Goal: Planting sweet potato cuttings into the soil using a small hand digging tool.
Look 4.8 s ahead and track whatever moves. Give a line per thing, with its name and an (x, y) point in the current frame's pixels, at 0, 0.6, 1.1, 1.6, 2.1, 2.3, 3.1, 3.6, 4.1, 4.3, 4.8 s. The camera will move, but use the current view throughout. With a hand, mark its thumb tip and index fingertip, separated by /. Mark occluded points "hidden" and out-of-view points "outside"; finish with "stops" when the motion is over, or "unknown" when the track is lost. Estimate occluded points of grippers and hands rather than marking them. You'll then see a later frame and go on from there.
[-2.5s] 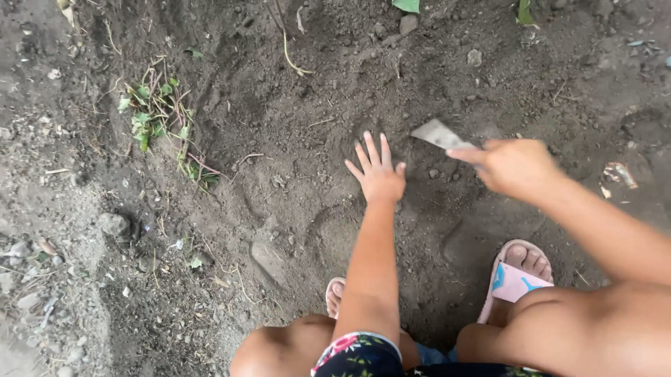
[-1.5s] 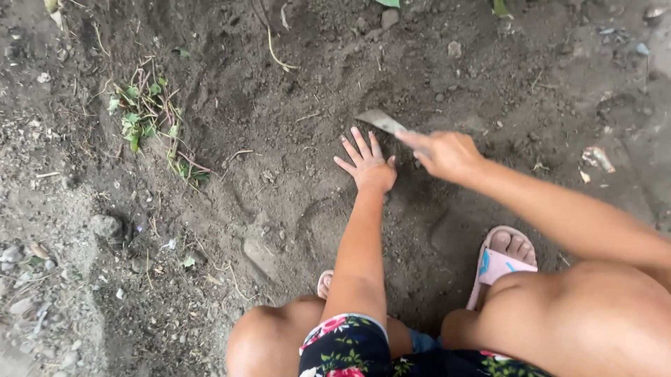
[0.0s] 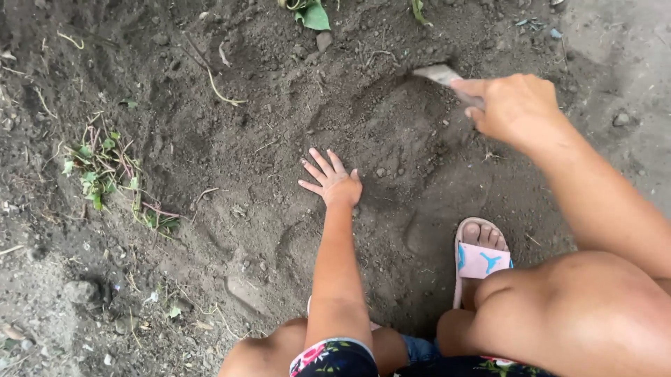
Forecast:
small hand digging tool with metal blade and reddish handle: (457, 84) (305, 174) (223, 190) (226, 202) (189, 211) (192, 212) (256, 246) (198, 297) stops
bunch of bare reddish sweet potato stem cuttings: (158, 212) (158, 212) (158, 212) (158, 212) (158, 212) (151, 208) (221, 210) (260, 179) (245, 190) (238, 198) (257, 188)
left hand: (354, 171)/(326, 151) (285, 205)/(280, 181) (293, 206)/(286, 182) (229, 172)/(225, 163) (177, 203)/(159, 197) (169, 209)/(171, 203) (200, 202)/(208, 193) (252, 190)/(265, 189) (235, 181)/(244, 163) (227, 192)/(230, 173) (276, 185)/(279, 176)
right hand: (470, 108)/(458, 85) (357, 172)/(338, 167) (289, 181)/(290, 168) (295, 188)/(288, 163) (263, 181)/(257, 160) (261, 179)/(256, 160) (298, 250)/(297, 224) (262, 189)/(258, 189) (274, 205)/(272, 201) (270, 211)/(269, 210) (278, 199)/(274, 193)

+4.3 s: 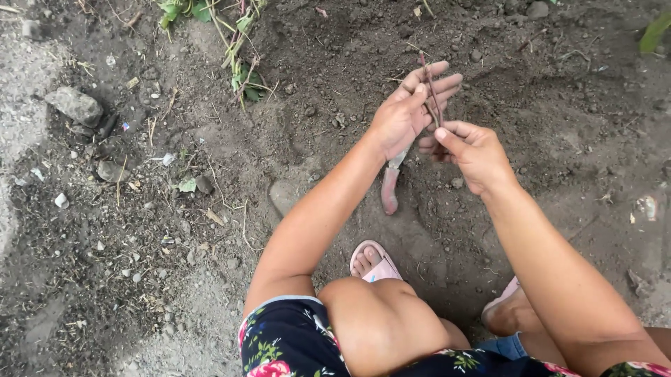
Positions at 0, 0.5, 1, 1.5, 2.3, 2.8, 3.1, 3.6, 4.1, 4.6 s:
small hand digging tool with metal blade and reddish handle: (393, 167) (393, 167) (393, 167) (395, 156) (453, 63) (444, 57) (425, 59) (423, 68) (424, 72) (453, 48)
bunch of bare reddish sweet potato stem cuttings: (434, 98) (435, 103) (407, 93) (371, 73) (345, 68) (352, 66) (350, 67) (356, 63) (372, 65) (409, 53)
left hand: (427, 85)/(444, 68) (447, 112)/(447, 107) (423, 96)/(424, 91) (385, 77)/(384, 69) (355, 64)/(353, 63) (361, 66)/(360, 65) (361, 67)/(361, 66) (369, 65)/(368, 63) (385, 69)/(385, 69) (416, 68)/(413, 65)
right hand: (437, 133)/(430, 132) (449, 126)/(448, 118) (441, 127)/(448, 109) (383, 196)/(393, 154) (478, 114)/(482, 87) (467, 110)/(468, 84) (440, 100)/(441, 75) (436, 112)/(434, 85) (438, 116)/(432, 89) (466, 92)/(470, 69)

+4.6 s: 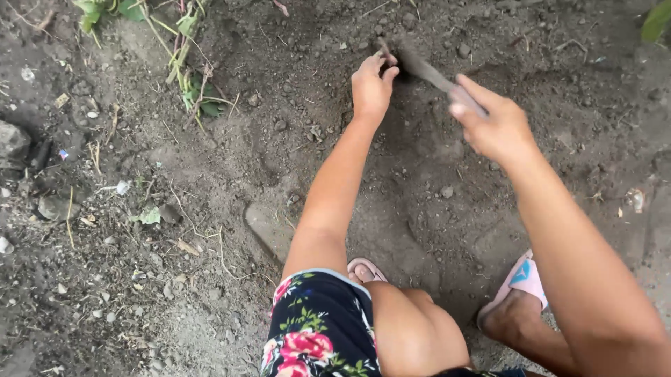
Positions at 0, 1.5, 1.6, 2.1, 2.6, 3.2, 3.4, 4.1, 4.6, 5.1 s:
small hand digging tool with metal blade and reddish handle: (449, 88) (462, 140) (444, 163) (402, 155) (378, 137) (381, 139) (368, 112) (362, 134) (406, 163) (428, 151)
bunch of bare reddish sweet potato stem cuttings: (387, 54) (371, 54) stops
left hand: (394, 67)/(391, 62) (374, 95)/(364, 59) (346, 106)/(332, 70) (325, 122)/(317, 81) (318, 114)/(316, 81) (326, 117)/(316, 86) (324, 117)/(314, 85) (325, 119)/(314, 85) (356, 124)/(333, 86) (365, 123)/(353, 78)
right hand: (456, 107)/(459, 77) (468, 166)/(475, 125) (455, 198)/(451, 161) (413, 180)/(411, 148) (388, 170)/(387, 133) (392, 172)/(388, 137) (381, 140)/(369, 114) (374, 163)/(374, 130) (424, 188)/(406, 162) (452, 179)/(423, 154)

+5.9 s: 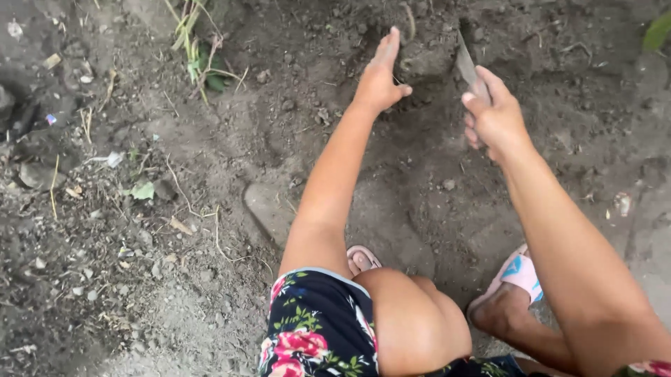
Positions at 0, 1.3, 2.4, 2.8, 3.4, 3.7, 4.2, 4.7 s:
small hand digging tool with metal blade and reddish handle: (474, 80) (332, 126) (335, 116) (338, 117) (355, 143) (366, 149) (371, 167) (364, 178)
bunch of sweet potato stem cuttings with thin roots: hidden (222, 55) (223, 43) (214, 61) (232, 93) (248, 65) (188, 93) (370, 97)
left hand: (411, 87)/(396, 30) (281, 121)/(254, 96) (240, 65)/(231, 71) (200, 81)/(207, 87) (216, 94)/(222, 84) (239, 85)/(239, 72) (185, 107)/(184, 102) (364, 109)/(369, 104)
right hand: (468, 95)/(477, 69) (347, 152)/(340, 136) (352, 146)/(335, 119) (354, 144)/(336, 118) (374, 174)/(354, 145) (384, 180)/(365, 150) (388, 206)/(361, 171) (379, 106)/(372, 94)

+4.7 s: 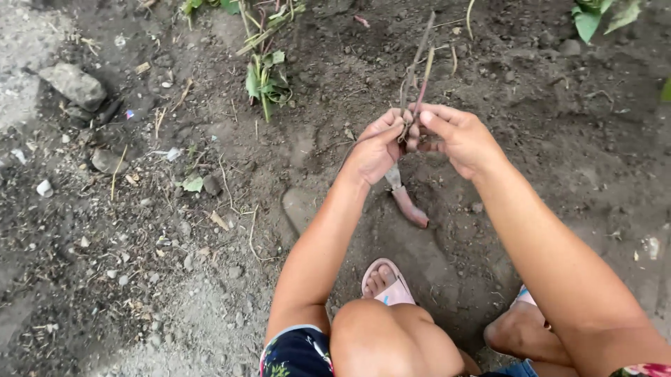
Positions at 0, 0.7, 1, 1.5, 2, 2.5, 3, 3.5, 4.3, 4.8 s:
small hand digging tool with metal blade and reddish handle: (397, 186) (397, 186) (397, 186) (397, 186) (397, 186) (396, 180) (431, 127) (390, 107) (385, 116) (411, 115)
bunch of sweet potato stem cuttings with thin roots: (410, 113) (379, 104) (386, 102) (393, 113) (392, 120) (311, 90) (284, 98) (299, 102) (339, 104) (341, 100)
left hand: (404, 123)/(409, 118) (389, 118)/(385, 110) (401, 114)/(392, 106) (414, 117)/(405, 111) (397, 117)/(398, 107) (316, 87)/(315, 83) (286, 98)/(282, 95) (300, 103)/(297, 99) (334, 103)/(337, 101) (329, 104)/(335, 101)
right hand: (420, 117)/(414, 108) (486, 110)/(495, 107) (433, 129)/(439, 121) (418, 127)/(416, 115) (423, 126)/(417, 118) (405, 221)/(402, 182) (457, 158)/(442, 122) (399, 122)/(396, 100) (394, 131)/(395, 109) (417, 122)/(420, 111)

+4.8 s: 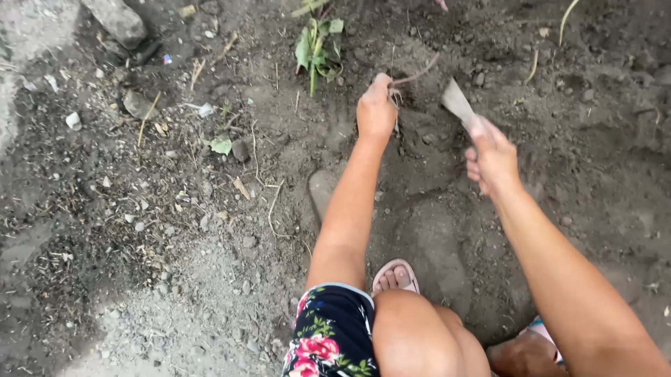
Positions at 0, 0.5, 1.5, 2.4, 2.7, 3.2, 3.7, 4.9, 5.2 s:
small hand digging tool with metal blade and reddish handle: (471, 120) (458, 91) (447, 188) (451, 112) (441, 204) (405, 165) (449, 174) (432, 9) (442, 73)
bunch of sweet potato stem cuttings with thin roots: (396, 88) (390, 89) (379, 92) stops
left hand: (381, 89)/(388, 88) (379, 92)/(383, 89) (365, 120)/(353, 71) (376, 105)/(375, 60) (346, 104)/(351, 71) (334, 114)/(326, 82) (316, 81)/(311, 69) (368, 119)/(362, 84) (368, 112)/(363, 83)
right hand: (475, 129)/(480, 117) (458, 98)/(466, 78) (461, 203)/(458, 186) (458, 137)/(466, 105) (472, 249)/(446, 210) (421, 198)/(411, 170) (446, 202)/(445, 163) (439, 34)/(432, 1) (448, 113)/(440, 96)

